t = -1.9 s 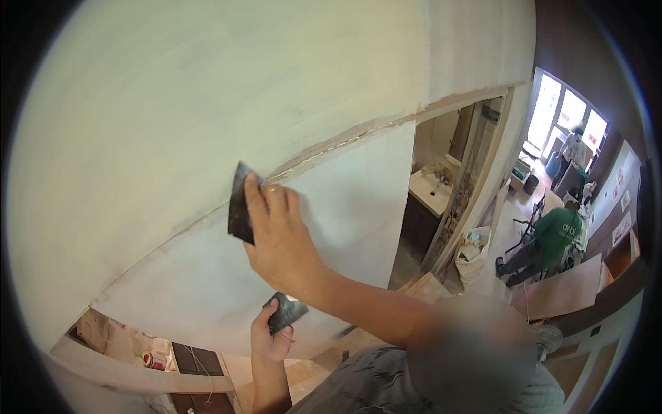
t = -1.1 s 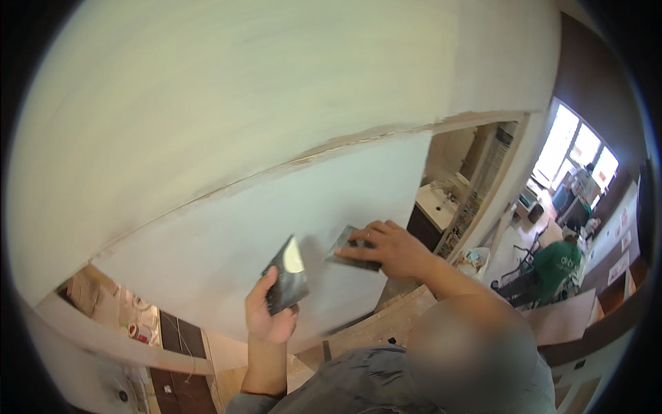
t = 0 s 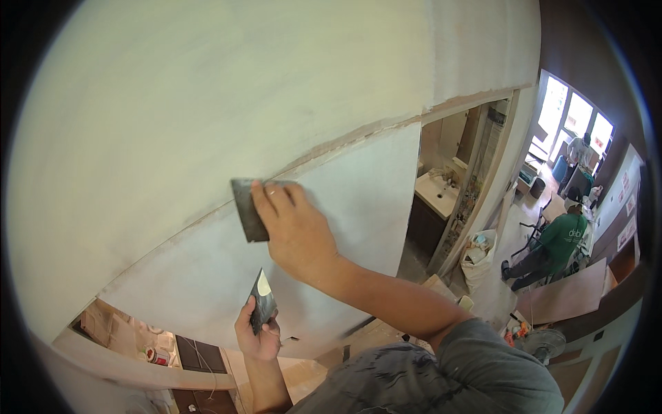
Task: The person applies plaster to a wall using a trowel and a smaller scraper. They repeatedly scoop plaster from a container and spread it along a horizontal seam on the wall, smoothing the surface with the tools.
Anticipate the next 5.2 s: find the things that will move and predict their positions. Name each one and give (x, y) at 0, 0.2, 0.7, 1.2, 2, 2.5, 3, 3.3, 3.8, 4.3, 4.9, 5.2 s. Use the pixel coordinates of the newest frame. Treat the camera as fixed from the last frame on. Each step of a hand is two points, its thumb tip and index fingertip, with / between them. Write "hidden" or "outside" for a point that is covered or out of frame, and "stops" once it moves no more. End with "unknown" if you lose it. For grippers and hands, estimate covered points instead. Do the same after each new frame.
gray rectangular metal scraper: (252, 209) (266, 232) (342, 265) (370, 261) (419, 117) (363, 135) (269, 190) (255, 240) (343, 278) (430, 137) (406, 143) (401, 146)
dark rectangular metal scraper: (262, 301) (265, 298) (295, 285) (321, 299) (305, 309) (302, 304) (286, 305) (268, 298) (271, 297) (274, 305) (282, 313) (282, 316)
left hand: (248, 301)/(260, 293) (247, 298)/(259, 288) (276, 281)/(291, 271) (306, 283)/(320, 277) (292, 303)/(303, 298) (289, 299)/(299, 295) (273, 299)/(281, 296) (255, 297)/(264, 290) (257, 297)/(272, 288) (256, 304)/(270, 296) (266, 312)/(279, 303) (266, 315)/(278, 306)
right hand: (280, 225)/(262, 186) (292, 245)/(268, 211) (356, 269)/(322, 258) (393, 270)/(360, 282) (420, 129)/(421, 112) (354, 162)/(374, 123) (282, 216)/(284, 170) (284, 260)/(257, 225) (364, 270)/(330, 270) (438, 147)/(434, 132) (423, 139)/(421, 139) (415, 138)/(413, 138)

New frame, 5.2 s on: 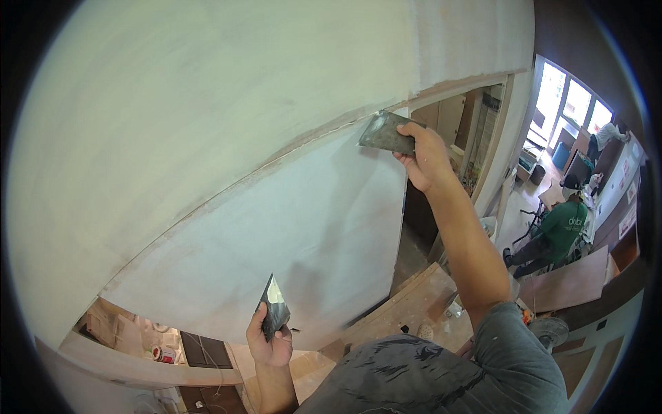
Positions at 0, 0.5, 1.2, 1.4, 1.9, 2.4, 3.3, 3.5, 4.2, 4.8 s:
gray rectangular metal scraper: (388, 134) (361, 150) (298, 186) (282, 207) (296, 264) (393, 176) (362, 141) (338, 152) (310, 235) (382, 222)
dark rectangular metal scraper: (273, 307) (273, 308) (272, 312) (271, 311) (275, 290) (278, 295) (281, 302) (279, 302) (280, 290) (300, 289)
left hand: (257, 306)/(270, 297) (257, 307)/(268, 299) (256, 312)/(268, 303) (254, 311)/(265, 302) (259, 289)/(270, 279) (256, 293)/(269, 280) (264, 301)/(274, 293) (263, 302)/(273, 294) (263, 290)/(279, 281) (278, 283)/(292, 273)
right hand: (402, 125)/(401, 126) (373, 142)/(373, 141) (307, 178)/(300, 173) (289, 197)/(281, 190) (327, 272)/(282, 274) (401, 179)/(396, 168) (380, 132)/(375, 132) (357, 143)/(352, 143) (324, 215)/(309, 217) (382, 210)/(374, 201)

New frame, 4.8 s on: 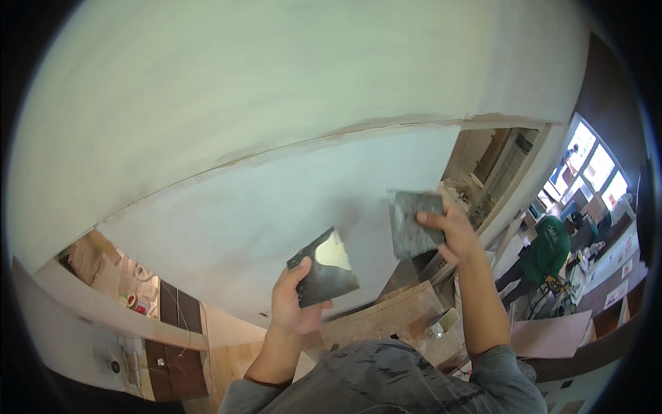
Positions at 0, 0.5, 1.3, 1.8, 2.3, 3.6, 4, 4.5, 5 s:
gray rectangular metal scraper: (416, 223) (426, 153) (422, 150) (394, 158) (370, 216) (388, 257) (467, 224) (486, 219) (516, 168)
dark rectangular metal scraper: (323, 268) (304, 273) (300, 269) (299, 267) (310, 257) (343, 256) (414, 209) (462, 227) (469, 179)
left hand: (302, 258)/(318, 250) (287, 266)/(299, 259) (284, 263)/(295, 257) (282, 261)/(293, 255) (293, 251)/(305, 245) (324, 251)/(336, 242) (421, 231)/(410, 199) (453, 237)/(480, 215) (458, 178)/(458, 169)
right hand: (420, 211)/(412, 201) (441, 140)/(434, 144) (435, 139)/(430, 142) (407, 140)/(400, 144) (382, 225)/(363, 201) (401, 265)/(385, 244) (481, 221)/(467, 205) (494, 213)/(483, 210) (513, 179)/(526, 154)

